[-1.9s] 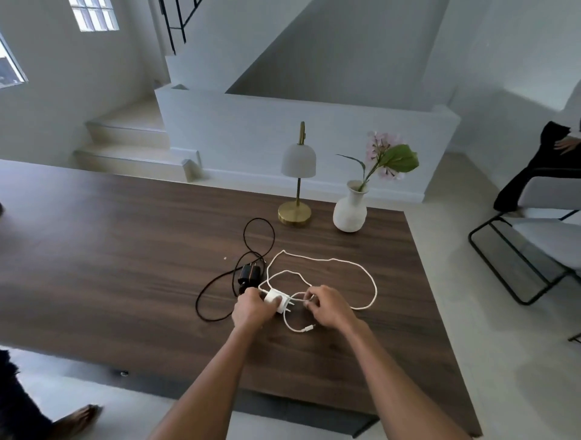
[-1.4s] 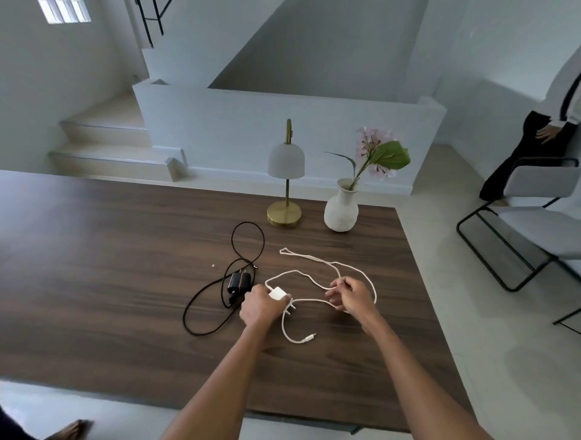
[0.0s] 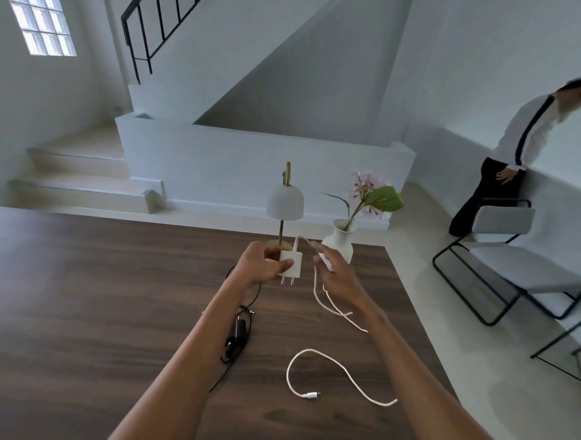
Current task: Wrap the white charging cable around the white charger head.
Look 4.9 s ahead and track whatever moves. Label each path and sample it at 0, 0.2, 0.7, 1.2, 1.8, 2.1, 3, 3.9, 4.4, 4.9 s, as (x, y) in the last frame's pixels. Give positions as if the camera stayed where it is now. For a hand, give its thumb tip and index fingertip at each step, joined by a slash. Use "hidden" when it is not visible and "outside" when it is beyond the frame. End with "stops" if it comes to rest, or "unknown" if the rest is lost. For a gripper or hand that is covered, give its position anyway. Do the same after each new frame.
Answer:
white charger with cable: (290, 264) (294, 254) (293, 236) (303, 243) (286, 226) (285, 237) (278, 236) (275, 240) (276, 263) (272, 253)
left hand: (290, 264)/(290, 255) (292, 255)/(291, 250) (293, 236)/(288, 232) (303, 246)/(303, 230) (284, 228)/(280, 214) (287, 243)/(285, 224) (280, 238)/(275, 220) (274, 242)/(269, 227) (277, 267)/(279, 249) (270, 258)/(266, 235)
right hand: (314, 258)/(310, 245) (313, 256)/(302, 261) (302, 260)/(296, 273) (325, 200)/(332, 211) (293, 261)/(286, 271) (299, 237)/(301, 248) (283, 264)/(282, 277) (287, 273)/(284, 290) (288, 244)/(299, 255) (282, 252)/(282, 272)

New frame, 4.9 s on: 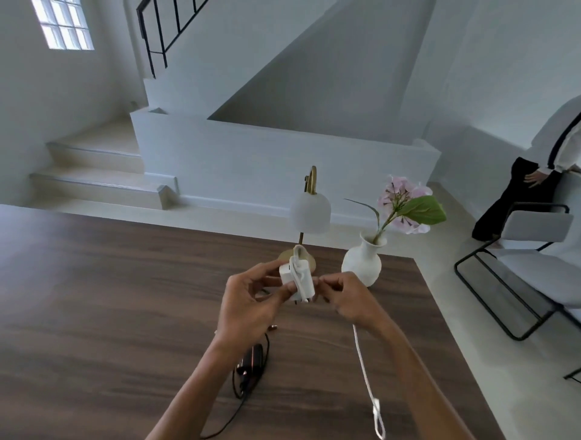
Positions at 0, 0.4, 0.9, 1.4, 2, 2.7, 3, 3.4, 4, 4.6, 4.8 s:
white charger with cable: (298, 279) (293, 292) (286, 285) (287, 308) (283, 318) (308, 385) (306, 390) (308, 396) stops
left hand: (297, 288)/(292, 259) (293, 303)/(297, 280) (286, 296)/(280, 267) (282, 316)/(279, 297) (280, 322)/(275, 307) (292, 397)/(307, 385) (292, 404)/(306, 391) (304, 401)/(304, 393) (309, 406)/(305, 382) (313, 404)/(303, 383) (315, 403)/(303, 384)
right hand: (310, 277)/(307, 299) (306, 285)/(310, 295) (307, 300)/(299, 309) (317, 355)/(302, 364) (320, 334)/(309, 347) (329, 368)/(327, 369) (321, 383)/(319, 385) (314, 385)/(310, 384) (310, 388)/(310, 388) (318, 395)/(317, 379) (321, 398)/(318, 395)

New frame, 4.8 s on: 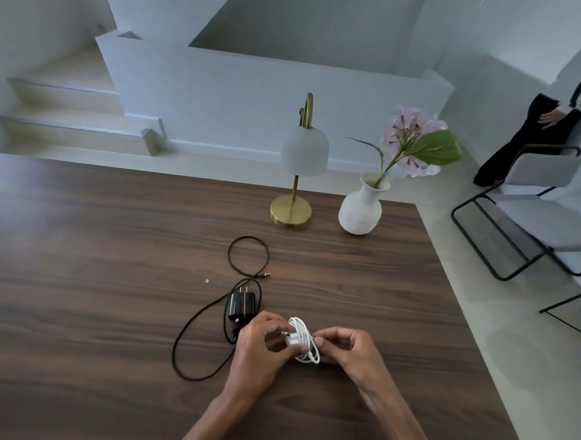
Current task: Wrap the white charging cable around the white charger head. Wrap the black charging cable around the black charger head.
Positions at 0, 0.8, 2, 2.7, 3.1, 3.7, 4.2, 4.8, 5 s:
white charger with cable: (301, 340) (308, 342) (304, 340) (308, 335) (311, 333) (336, 310) stops
black charger with cable: (242, 306) (242, 306) (242, 306) (242, 306) (242, 306) (242, 306) (243, 320) (235, 373) (242, 426)
left hand: (308, 348)/(296, 331) (305, 330)/(299, 329) (291, 337)/(291, 338) (294, 331)/(292, 334) (288, 323)/(289, 317) (207, 298)/(217, 292) (236, 328)/(254, 299) (257, 369)/(228, 387) (257, 403)/(234, 433)
right hand: (313, 343)/(311, 340) (320, 340)/(314, 338) (309, 338)/(308, 332) (317, 333)/(314, 327) (301, 349)/(316, 318) (329, 339)/(351, 309) (311, 349)/(319, 319) (296, 357)/(284, 331) (294, 355)/(269, 331)

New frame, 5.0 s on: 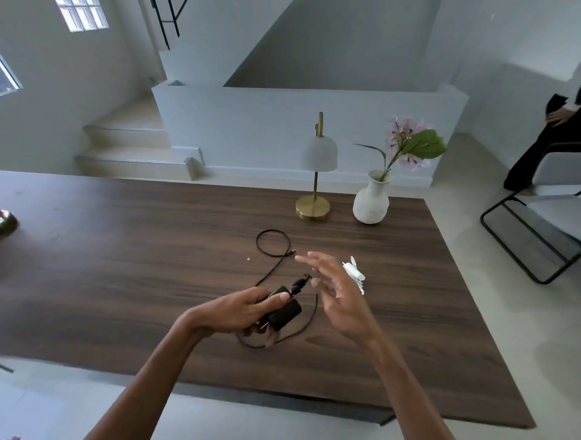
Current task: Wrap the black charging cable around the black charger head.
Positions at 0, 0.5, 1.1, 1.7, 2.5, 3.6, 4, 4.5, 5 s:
black charger with cable: (281, 308) (293, 287) (267, 236) (276, 238) (254, 226) (248, 231) (243, 225) (240, 226) (251, 242)
left hand: (289, 296)/(276, 321) (286, 282)/(298, 278) (270, 235)/(266, 226) (272, 236)/(279, 228) (261, 233)/(259, 220) (252, 239)/(252, 224) (232, 219)/(244, 216) (247, 235)/(244, 219) (245, 242)/(256, 237)
right hand: (313, 279)/(296, 259) (304, 256)/(292, 262) (275, 259)/(281, 270) (274, 199)/(278, 208) (262, 229)/(268, 238) (249, 213)/(259, 219) (249, 217)/(246, 231) (242, 224)/(254, 237) (243, 204)/(258, 228)

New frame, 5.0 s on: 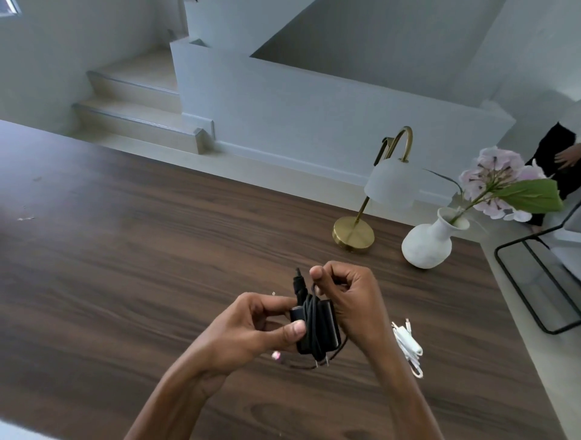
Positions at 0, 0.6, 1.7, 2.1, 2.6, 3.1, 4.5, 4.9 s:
black charger with cable: (315, 326) (284, 284) (287, 317) (284, 343) (293, 341) (296, 351) (291, 359) (288, 343)
left hand: (306, 327)/(318, 313) (283, 294)/(279, 269) (287, 334)/(288, 305) (275, 357)/(286, 339) (281, 358)/(293, 332) (281, 364)/(292, 347) (286, 365)/(292, 349) (278, 346)/(282, 338)
right hand: (310, 264)/(322, 298) (303, 323)/(301, 340) (327, 312)/(321, 320) (310, 332)/(304, 342) (307, 317)/(301, 330) (308, 318)/(299, 333) (315, 336)/(303, 348) (316, 343)/(299, 353)

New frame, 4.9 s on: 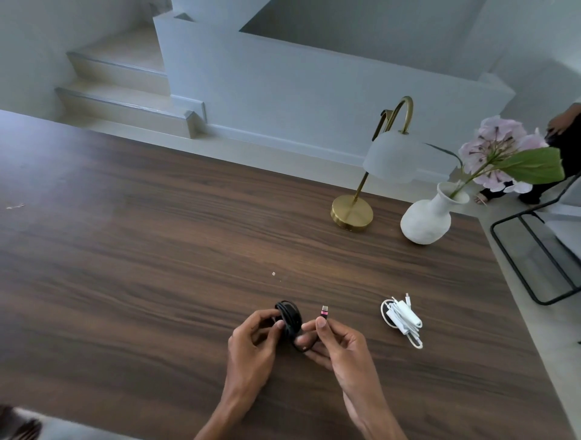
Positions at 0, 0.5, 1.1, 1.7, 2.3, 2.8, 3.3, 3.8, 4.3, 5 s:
black charger with cable: (290, 320) (294, 326) (293, 326) (295, 323) (296, 323) (295, 323) (296, 324) (297, 322) (298, 324) (301, 318)
left hand: (280, 324)/(284, 316) (286, 332)/(291, 323) (283, 339)/(285, 333) (293, 332)/(296, 316) (296, 333)/(296, 316) (294, 330)/(297, 314) (297, 330)/(297, 317) (290, 326)/(293, 321) (279, 320)/(278, 322) (277, 309)/(276, 320)
right hand: (318, 319)/(301, 329) (322, 328)/(308, 338) (306, 322)/(302, 318) (309, 321)/(309, 317) (311, 325)/(303, 320) (312, 321)/(300, 315) (311, 323)/(306, 321) (309, 324)/(306, 318) (308, 321)/(305, 317) (303, 325)/(308, 310)

